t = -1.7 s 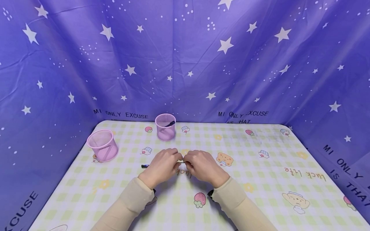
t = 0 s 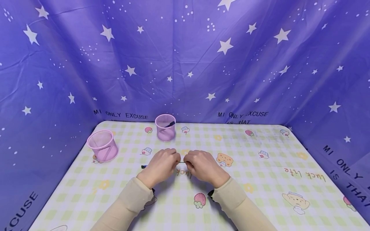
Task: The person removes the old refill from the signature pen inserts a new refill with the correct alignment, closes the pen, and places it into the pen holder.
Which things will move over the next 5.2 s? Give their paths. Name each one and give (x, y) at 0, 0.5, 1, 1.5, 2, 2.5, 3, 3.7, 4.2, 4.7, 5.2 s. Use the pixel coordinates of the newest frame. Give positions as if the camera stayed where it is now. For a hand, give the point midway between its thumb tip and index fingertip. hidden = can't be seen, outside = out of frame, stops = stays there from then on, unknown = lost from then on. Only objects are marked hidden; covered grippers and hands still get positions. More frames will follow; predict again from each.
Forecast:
thin pen refill: (182, 162) (181, 162) (180, 162) (180, 161) (180, 161) (180, 161) (179, 161) (177, 160) (175, 160) stops
left hand: (181, 163) (179, 163) (178, 163) (177, 162) (177, 162) (177, 162) (175, 162) (174, 163) (173, 163) (170, 161) (170, 160)

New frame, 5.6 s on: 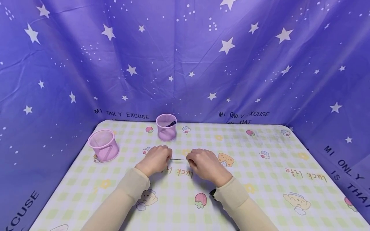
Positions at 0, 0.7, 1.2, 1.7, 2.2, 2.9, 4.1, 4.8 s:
left hand: (172, 160) (174, 161) (174, 161) (174, 161) (174, 161) (172, 161) (160, 159) (153, 158)

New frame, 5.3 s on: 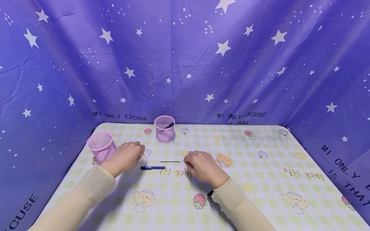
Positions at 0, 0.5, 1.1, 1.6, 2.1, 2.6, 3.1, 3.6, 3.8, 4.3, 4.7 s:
left hand: (144, 156) (138, 155) (125, 149) (116, 144) (104, 142) (105, 143) (104, 142) (110, 141) stops

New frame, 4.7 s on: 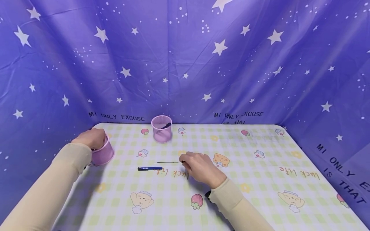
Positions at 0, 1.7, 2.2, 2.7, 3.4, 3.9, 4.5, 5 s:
thin pen refill: hidden hidden hidden hidden (98, 143) (95, 142) (95, 139) (99, 135)

